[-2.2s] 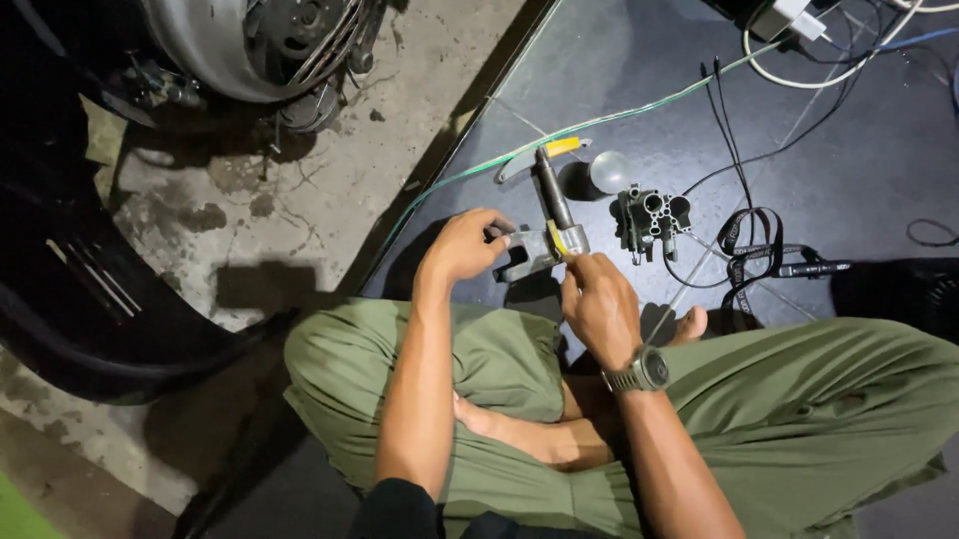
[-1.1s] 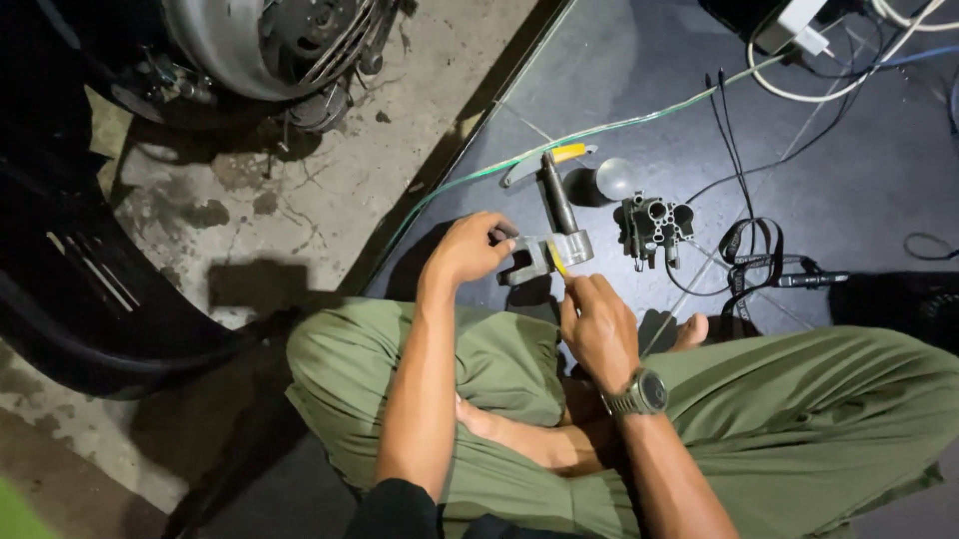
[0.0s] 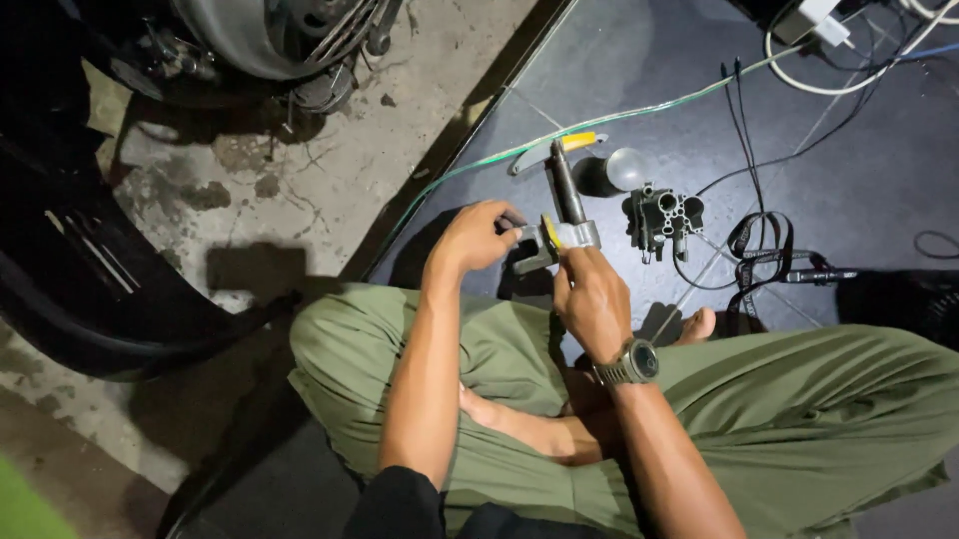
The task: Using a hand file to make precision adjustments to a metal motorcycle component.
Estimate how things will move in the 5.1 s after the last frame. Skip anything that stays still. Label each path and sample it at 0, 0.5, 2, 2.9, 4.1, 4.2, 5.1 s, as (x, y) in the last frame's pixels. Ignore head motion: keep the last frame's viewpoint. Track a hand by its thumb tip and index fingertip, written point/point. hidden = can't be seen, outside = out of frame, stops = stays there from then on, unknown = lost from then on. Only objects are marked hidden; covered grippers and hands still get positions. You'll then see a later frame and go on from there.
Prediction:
right hand: (563, 268)/(561, 262) (563, 289)/(564, 287) (557, 287)/(560, 278) (555, 271)/(555, 266) (567, 265)/(564, 263) (569, 273)/(567, 271) (573, 260)/(571, 254)

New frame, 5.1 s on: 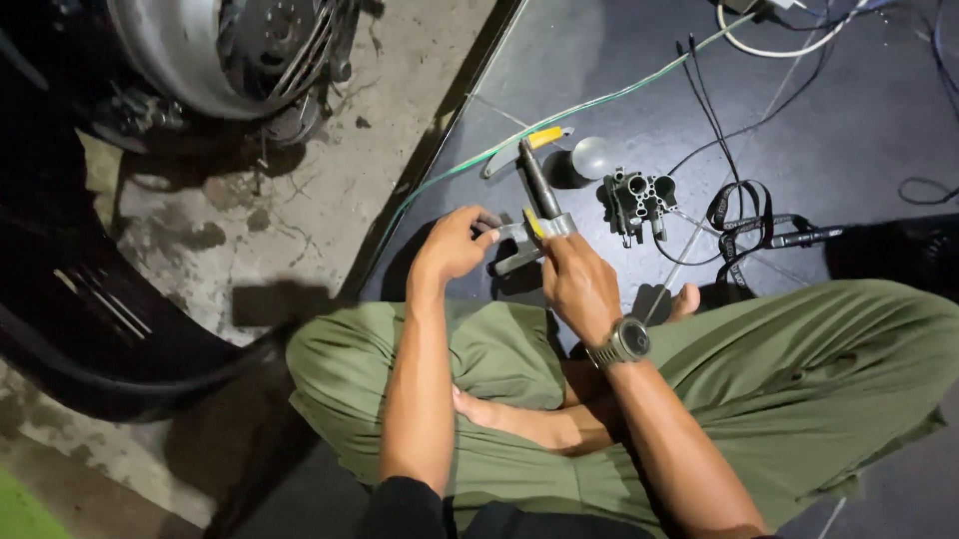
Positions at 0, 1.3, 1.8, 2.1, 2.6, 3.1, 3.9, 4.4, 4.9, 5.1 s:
yellow-handled wire brush: (541, 235) (550, 250) (545, 237) (545, 237) (554, 254) (559, 253) (561, 241) (561, 241) (589, 246) (578, 254)
left hand: (493, 237)/(494, 230) (490, 238)/(492, 230) (490, 238)/(492, 229) (488, 236)/(492, 228) (489, 238)/(492, 229) (489, 238)/(490, 229) (488, 239)/(489, 230) (487, 238)/(490, 230) (487, 234)/(490, 222) (503, 261)/(483, 227)
right hand: (548, 259)/(545, 253) (559, 274)/(556, 270) (556, 260)/(554, 258) (555, 261)/(551, 254) (561, 277)/(558, 271) (565, 276)/(565, 273) (567, 261)/(567, 258) (570, 262)/(567, 257) (589, 260)/(587, 251) (581, 270)/(581, 261)

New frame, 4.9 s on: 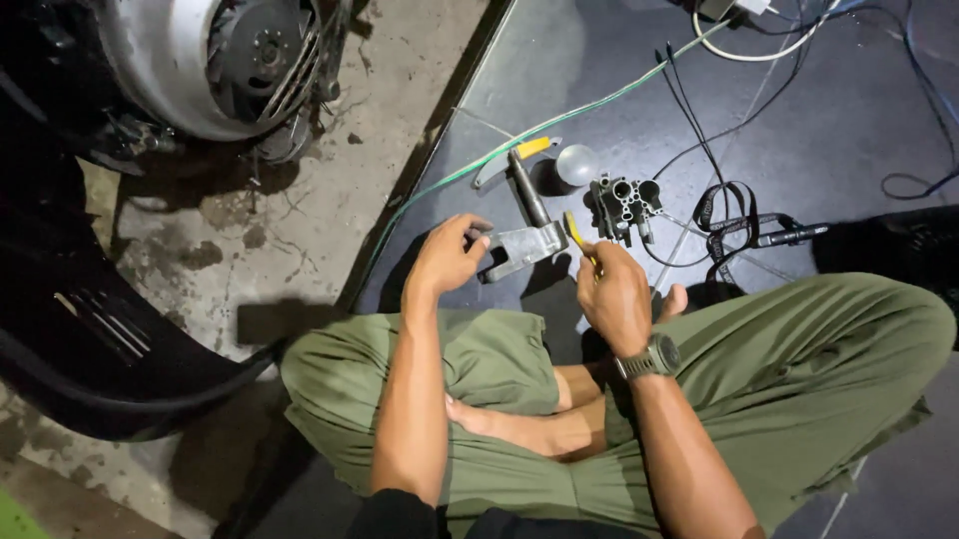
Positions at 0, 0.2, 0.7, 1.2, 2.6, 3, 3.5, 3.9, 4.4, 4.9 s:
yellow-handled wire brush: (586, 250) (575, 258) (568, 242) (571, 238) (569, 259) (572, 256) (569, 263) (573, 262) (567, 271) (560, 273)
left hand: (485, 241)/(488, 230) (502, 267)/(482, 234) (493, 283)/(475, 236) stops
right hand: (587, 263)/(584, 254) (579, 273)/(579, 265) (578, 258)/(573, 256) (579, 253)/(575, 246) (575, 278)/(571, 273) (577, 275)/(576, 270) (574, 281)/(574, 278) (578, 279)/(576, 276) (570, 289)/(571, 287) (565, 292)/(569, 293)

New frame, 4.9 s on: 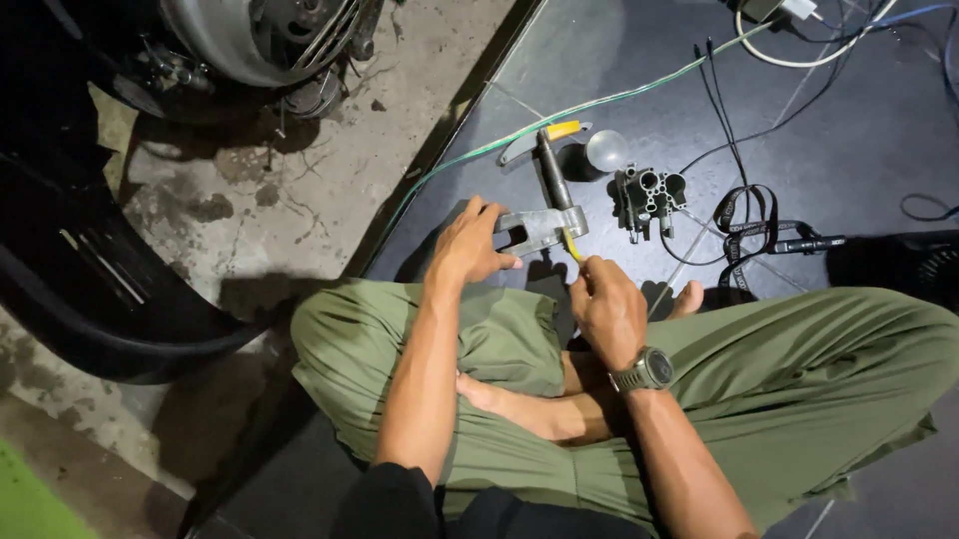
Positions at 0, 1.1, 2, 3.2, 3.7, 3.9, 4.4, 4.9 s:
yellow-handled wire brush: (578, 258) (600, 235) (589, 242) (595, 240) (580, 244) (579, 245) (579, 245) (571, 249)
right hand: (581, 277)/(585, 279) (594, 239)/(609, 239) (580, 247)/(595, 249) (589, 241)/(605, 248) (566, 248)/(584, 253) (565, 248)/(584, 256) (562, 246)/(582, 257) (558, 251)/(575, 256)

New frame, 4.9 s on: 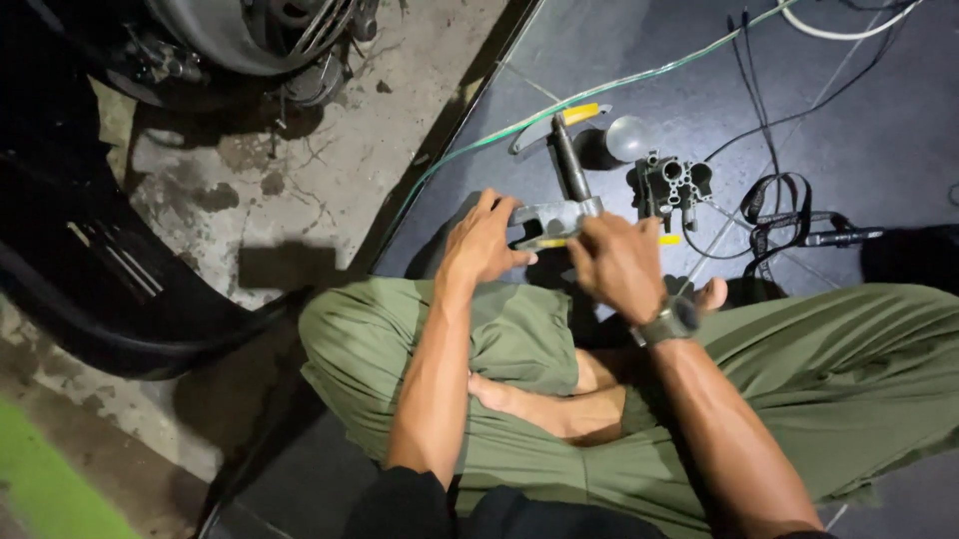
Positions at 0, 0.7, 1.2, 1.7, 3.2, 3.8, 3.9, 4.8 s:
yellow-handled wire brush: (581, 243) (621, 212) (566, 243) (573, 237) (559, 244) (566, 229) (582, 210) (560, 229)
right hand: (567, 244)/(585, 250) (632, 216)/(633, 216) (570, 253)/(573, 250) (576, 246)/(583, 249) (563, 257)/(572, 258) (573, 246)/(581, 247) (582, 228)/(590, 232) (565, 244)/(575, 244)

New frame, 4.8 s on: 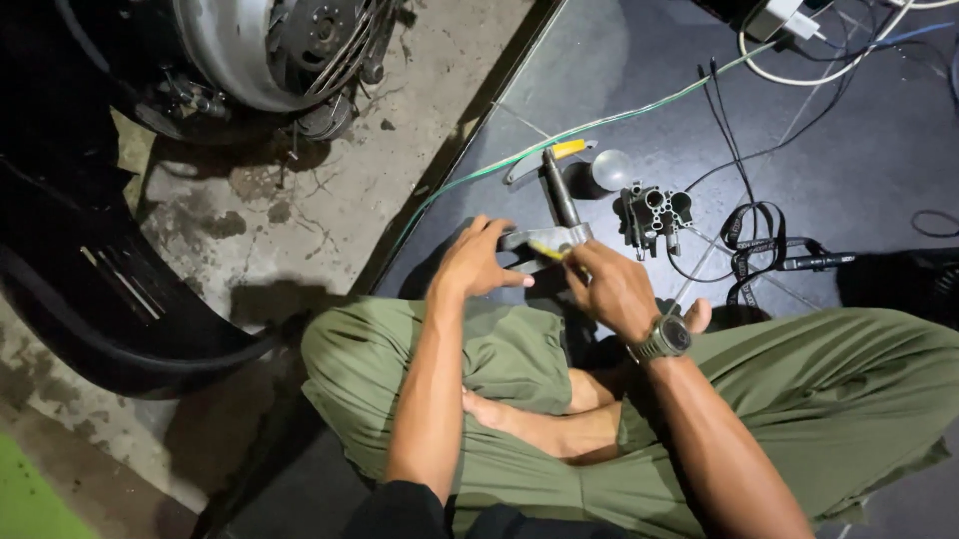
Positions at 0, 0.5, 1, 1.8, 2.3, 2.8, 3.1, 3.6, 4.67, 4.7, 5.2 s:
silver forked metal motorcycle part with shaft: (550, 241) (550, 236) (544, 224) (559, 255) (573, 232) (561, 225) (557, 223) (547, 212) stops
yellow-handled wire brush: (562, 258) (644, 195) (677, 173) (690, 188) (645, 214) (612, 229) (618, 224) (609, 211) (589, 222) (591, 220) (580, 228)
left hand: (525, 283)/(510, 228) (493, 202)/(486, 185) (545, 177)/(521, 184) (546, 246)/(544, 230) (545, 254)/(558, 245) (528, 249)/(544, 241) (529, 251)/(539, 234) (535, 242)/(522, 225) stops
right hand: (567, 272)/(577, 271) (647, 206)/(648, 196) (681, 183)/(681, 175) (692, 198)/(691, 188) (646, 226)/(646, 211) (618, 243)/(615, 226) (620, 240)/(619, 222) (613, 224)/(615, 217) (596, 238)/(595, 240) (600, 234)/(600, 237) (588, 242)/(587, 242)

